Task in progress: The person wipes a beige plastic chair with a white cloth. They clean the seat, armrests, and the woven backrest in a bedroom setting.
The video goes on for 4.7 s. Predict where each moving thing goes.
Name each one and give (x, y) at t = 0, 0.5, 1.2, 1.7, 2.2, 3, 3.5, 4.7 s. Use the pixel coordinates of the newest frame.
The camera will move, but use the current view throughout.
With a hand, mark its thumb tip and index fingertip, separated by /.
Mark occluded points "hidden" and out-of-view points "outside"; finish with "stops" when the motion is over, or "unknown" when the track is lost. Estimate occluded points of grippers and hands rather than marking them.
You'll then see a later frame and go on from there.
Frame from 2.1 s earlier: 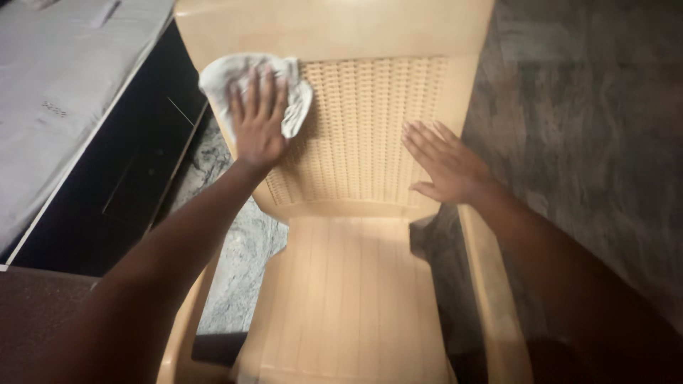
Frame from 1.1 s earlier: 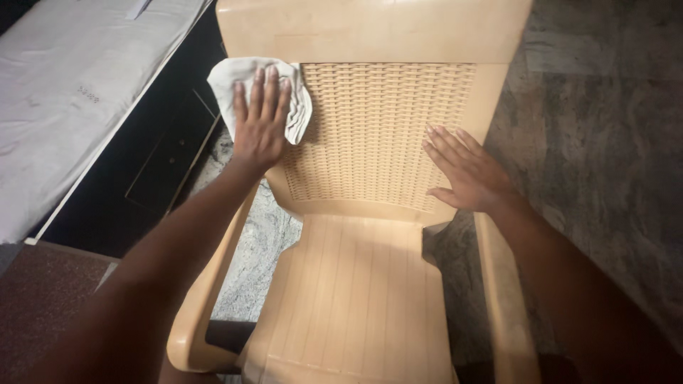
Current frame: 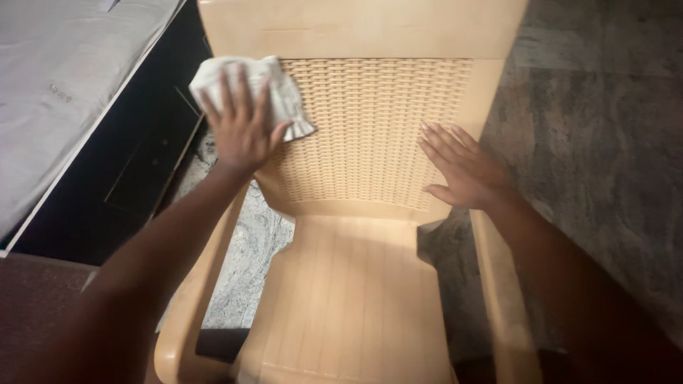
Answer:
white cloth: (250, 96) (354, 93) (364, 103) (298, 119) (413, 94) (286, 142) (411, 85) (327, 105)
left hand: (286, 121)/(259, 74) (379, 116)/(376, 77) (385, 136)/(390, 96) (326, 141)/(327, 107) (423, 129)/(449, 93) (310, 164)/(305, 132) (415, 119)/(444, 82) (349, 131)/(352, 97)

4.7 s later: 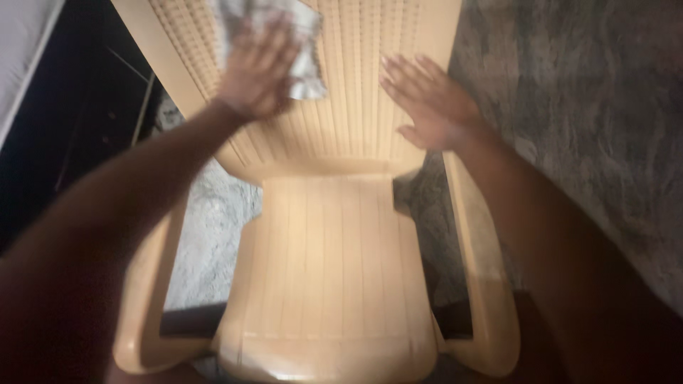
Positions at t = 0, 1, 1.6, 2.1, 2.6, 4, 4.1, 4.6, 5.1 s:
white cloth: (271, 45) (245, 61) (415, 19) (215, 77) (420, 9) (357, 76) (325, 79) (289, 44) (403, 63)
left hand: (301, 76)/(301, 32) (264, 102)/(275, 69) (405, 85)/(428, 14) (228, 114)/(229, 69) (436, 56)/outside (357, 113)/(373, 71) (324, 115)/(342, 77) (296, 86)/(311, 34) (382, 87)/(417, 50)
right hand: (397, 128)/(382, 75) (401, 125)/(388, 74) (405, 129)/(397, 82) (398, 130)/(388, 78) (399, 133)/(397, 89) (391, 137)/(390, 69) (390, 139)/(389, 73) (411, 162)/(417, 97) (418, 161)/(427, 111)

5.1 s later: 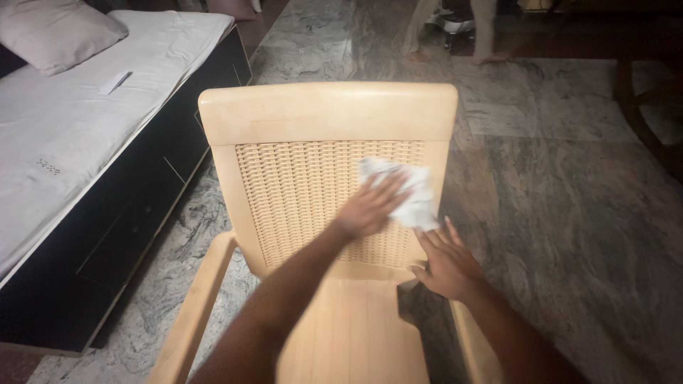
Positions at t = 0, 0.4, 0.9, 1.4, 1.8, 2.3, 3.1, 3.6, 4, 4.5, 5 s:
white cloth: (400, 192) (270, 221) (329, 186) (359, 214) (276, 226) (387, 201) (269, 300) outside outside outside outside
left hand: (385, 208)/(410, 184) (264, 244)/(285, 218) (335, 209)/(347, 180) (346, 232)/(373, 211) (270, 248)/(292, 223) (388, 224)/(408, 195) (258, 299)/(274, 288) outside outside outside outside
right hand: (415, 268)/(420, 227) (411, 270)/(412, 221) (410, 268)/(412, 220) (410, 265)/(411, 219) (408, 273)/(409, 222) (407, 264)/(414, 220) (389, 268)/(398, 230) outside outside (424, 376)/(414, 361) outside

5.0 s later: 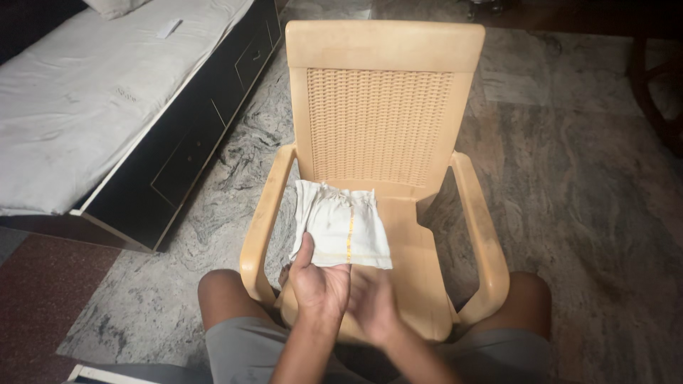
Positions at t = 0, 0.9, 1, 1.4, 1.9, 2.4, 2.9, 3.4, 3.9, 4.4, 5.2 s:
white cloth: (339, 225) (343, 223) (340, 238) (356, 232) (363, 233) (379, 245) (360, 252) (321, 112) (394, 140) (425, 199) (370, 184)
left hand: (306, 235)/(319, 213) (329, 233)/(339, 216) (330, 235)/(336, 223) (344, 231)/(355, 221) (332, 230)/(348, 218) (334, 232)/(291, 210) (353, 249)/(356, 242) (341, 144)/(318, 113) (392, 166)/(409, 146) (416, 200)/(427, 176) (362, 163)/(359, 157)
right hand: (382, 264)/(347, 269) (348, 225)/(338, 202) (357, 228)/(347, 202) (370, 252)/(369, 235) (391, 237)/(382, 229) (394, 242)/(395, 234) (372, 238)/(370, 222) (441, 168)/(463, 142) (443, 168)/(464, 142) (445, 170)/(465, 144) (385, 175)/(380, 172)

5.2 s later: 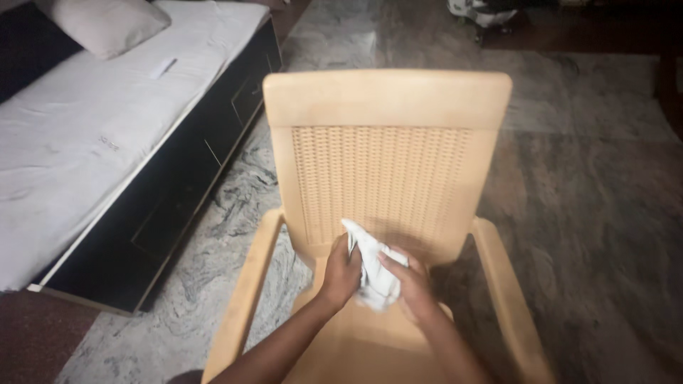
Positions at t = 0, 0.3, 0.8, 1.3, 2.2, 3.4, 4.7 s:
white cloth: (374, 265) (498, 142) (382, 160) (466, 217) (392, 178) (328, 150) (397, 273)
left hand: (363, 242)/(359, 230) (333, 192)/(321, 160) (322, 185)/(316, 160) (341, 204)/(346, 184) (333, 191)/(328, 164) (328, 189)/(314, 160) (345, 214)/(353, 208)
right hand: (392, 252)/(386, 244) (442, 172)/(460, 151) (346, 182)/(356, 152) (432, 229)/(442, 207) (368, 183)/(390, 161) (309, 178)/(310, 148) (375, 289)/(379, 269)

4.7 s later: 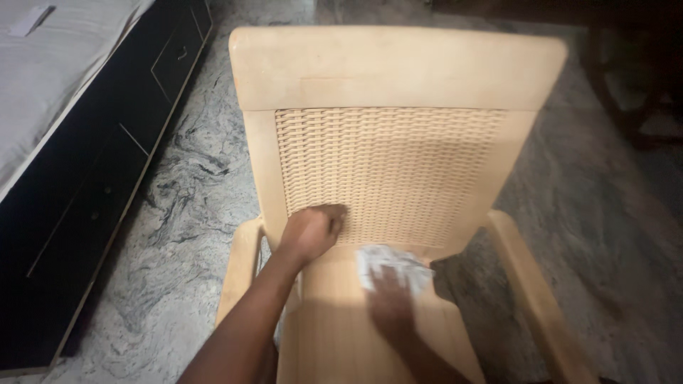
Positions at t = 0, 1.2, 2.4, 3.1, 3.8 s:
white cloth: (393, 271) (401, 269) (386, 370) (557, 356) (513, 268)
left hand: (338, 218)/(345, 209) (345, 364)/(321, 331) (354, 326)/(346, 294) outside/(428, 350) (281, 344)/(229, 296)
right hand: (371, 292)/(373, 269) (376, 285)/(382, 258) (398, 356)/(391, 346) (524, 373)/(545, 331) (485, 249)/(503, 226)

